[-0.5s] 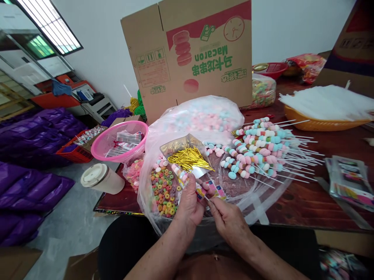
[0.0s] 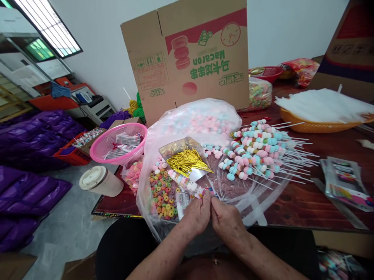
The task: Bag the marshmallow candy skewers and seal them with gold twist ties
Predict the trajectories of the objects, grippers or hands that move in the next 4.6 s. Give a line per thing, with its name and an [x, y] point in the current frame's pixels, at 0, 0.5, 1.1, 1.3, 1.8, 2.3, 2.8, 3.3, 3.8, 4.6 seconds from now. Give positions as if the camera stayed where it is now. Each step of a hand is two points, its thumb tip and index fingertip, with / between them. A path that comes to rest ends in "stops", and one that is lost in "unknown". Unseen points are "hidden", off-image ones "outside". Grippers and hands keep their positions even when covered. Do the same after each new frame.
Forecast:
marshmallow skewer in clear printed bag: [186, 184] [196, 194] [192, 227] [187, 228] [192, 220] [162, 218] [178, 218] [183, 222] [183, 230] [194, 190]
gold twist tie: hidden hidden hidden hidden hidden hidden [181, 193] [186, 195] [186, 203] [202, 186]
left hand: [210, 193]/[210, 202] [190, 199]/[190, 185] [204, 204]/[205, 212] [202, 207]/[202, 216] [194, 217]/[198, 213] [167, 194]/[168, 195] [183, 194]/[185, 195] [186, 196]/[189, 204] [189, 207]/[191, 211] [182, 188]/[188, 188]
right hand: [213, 206]/[208, 211] [216, 201]/[220, 214] [199, 198]/[202, 207] [204, 195]/[198, 194] [201, 213]/[206, 225] [188, 175]/[188, 179] [183, 195]/[187, 201] [189, 200]/[191, 207] [188, 211]/[187, 218] [198, 199]/[196, 203]

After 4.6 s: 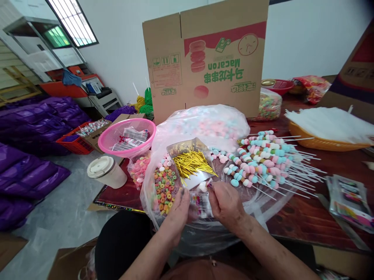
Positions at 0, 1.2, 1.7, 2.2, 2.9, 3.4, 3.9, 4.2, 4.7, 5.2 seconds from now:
marshmallow skewer in clear printed bag: [203, 188] [216, 198] [278, 230] hidden hidden hidden hidden hidden hidden hidden
pastel marshmallow skewer: hidden hidden hidden hidden hidden hidden hidden [257, 179] [236, 198] [228, 203]
clear printed candy bag: hidden hidden hidden [212, 202] [207, 192] [215, 193] [213, 187] [215, 189] [214, 194] [219, 202]
gold twist tie: [210, 185] [216, 204] hidden hidden hidden hidden hidden hidden hidden hidden
right hand: [207, 197]/[204, 201] [223, 209]/[221, 208] [279, 243]/[281, 243] [300, 233]/[294, 224] [215, 186]/[217, 192] [227, 193]/[232, 207] [295, 175]/[287, 175] [297, 192]/[286, 184] [276, 207]/[264, 207] [258, 211]/[253, 218]

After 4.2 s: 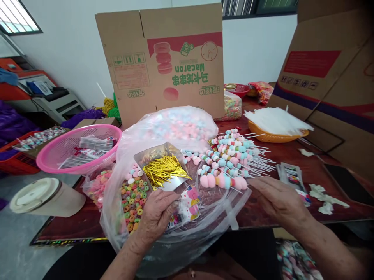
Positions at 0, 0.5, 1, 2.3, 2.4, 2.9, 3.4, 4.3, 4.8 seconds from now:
pastel marshmallow skewer: [223, 182] [207, 205] [199, 211] [165, 199] [164, 198] [166, 205] [164, 198] [175, 205] [173, 217]
clear printed candy bag: [186, 199] [186, 205] [193, 210] [163, 192] [164, 195] [168, 204] [164, 196] [176, 204] [174, 216]
left hand: [175, 205]/[182, 198] [182, 205]/[186, 201] [203, 228]/[194, 209] [161, 182]/[169, 189] [153, 180]/[165, 181] [150, 174]/[154, 183] [166, 183]/[172, 193] [167, 210]/[169, 191] [181, 207]/[187, 210]
right hand: [255, 190]/[246, 184] [240, 207]/[231, 210] [226, 215]/[223, 223] [180, 222]/[186, 240] [182, 223]/[183, 236] [195, 224]/[189, 226] [179, 218]/[186, 237] [194, 213]/[195, 223] [192, 198]/[191, 192]

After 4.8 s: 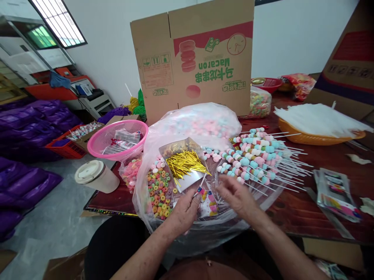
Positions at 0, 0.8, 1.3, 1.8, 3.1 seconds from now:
pastel marshmallow skewer: [194, 204] [182, 237] [170, 225] [159, 215] [184, 222]
clear printed candy bag: [194, 204] [182, 237] [170, 226] [159, 217] [184, 222]
left hand: [203, 195]/[207, 200] [205, 224]/[199, 237] [182, 216]/[185, 216] [160, 191]/[163, 198] [189, 195]/[190, 196]
right hand: [213, 189]/[212, 184] [208, 220]/[197, 215] [187, 206]/[196, 217] [195, 158]/[194, 161] [193, 199]/[197, 208]

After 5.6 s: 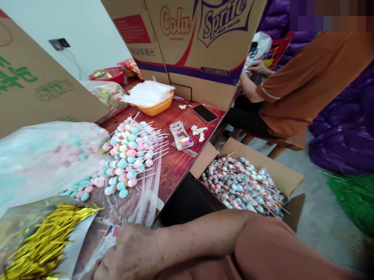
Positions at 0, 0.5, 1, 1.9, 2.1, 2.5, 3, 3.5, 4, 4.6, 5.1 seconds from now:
pastel marshmallow skewer: hidden hidden hidden hidden hidden hidden [83, 245] [88, 267] [92, 277] outside outside
clear printed candy bag: hidden hidden [112, 260] outside [99, 269] [81, 266] outside outside [102, 275] outside outside

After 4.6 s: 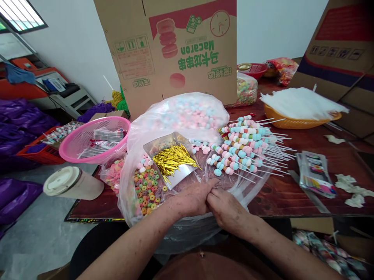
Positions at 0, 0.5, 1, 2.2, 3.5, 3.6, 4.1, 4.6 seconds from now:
pastel marshmallow skewer: [186, 193] [171, 186] [171, 187] [178, 193] [183, 218] [177, 218] [149, 216] [161, 214]
clear printed candy bag: [183, 192] [172, 185] [173, 185] [181, 192] [188, 217] [182, 217] [156, 216] [167, 214]
left hand: [211, 209]/[223, 183] [162, 167]/[165, 168] [166, 167]/[171, 177] [173, 199]/[174, 189] [183, 219]/[180, 214] [180, 217]/[183, 213] [150, 193]/[154, 195] [166, 189]/[168, 188]
right hand: [212, 203]/[208, 207] [198, 203]/[200, 213] [188, 202]/[192, 214] [202, 197]/[207, 208] [190, 220]/[194, 229] [182, 211]/[190, 224] [177, 164]/[175, 169] [171, 184]/[173, 189]

